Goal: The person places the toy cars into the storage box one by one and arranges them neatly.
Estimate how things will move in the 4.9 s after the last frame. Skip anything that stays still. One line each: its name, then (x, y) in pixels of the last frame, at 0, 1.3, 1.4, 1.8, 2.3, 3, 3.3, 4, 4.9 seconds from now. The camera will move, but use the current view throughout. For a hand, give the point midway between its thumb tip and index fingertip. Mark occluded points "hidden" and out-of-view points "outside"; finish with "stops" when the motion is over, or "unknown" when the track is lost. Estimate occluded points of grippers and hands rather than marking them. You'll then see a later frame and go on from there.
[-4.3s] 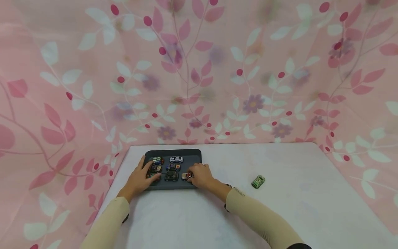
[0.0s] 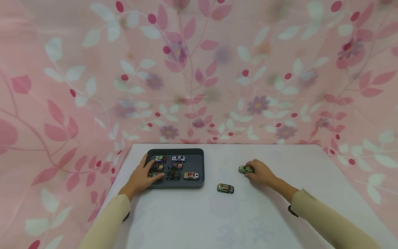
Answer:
light green toy car: (246, 169) (200, 161) (197, 161) (193, 163) (191, 166) stops
right hand: (245, 172) (198, 162) (196, 163) (191, 164) (190, 166) (189, 167) (190, 163) unknown

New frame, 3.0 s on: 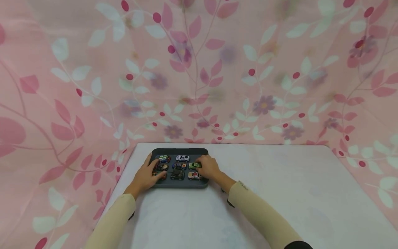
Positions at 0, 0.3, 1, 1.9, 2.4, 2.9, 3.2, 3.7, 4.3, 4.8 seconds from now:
dark green toy car with red markings: (229, 190) (229, 190) (229, 190) (229, 190) (229, 190) (229, 188) (230, 186) (228, 178) (207, 154) (198, 158)

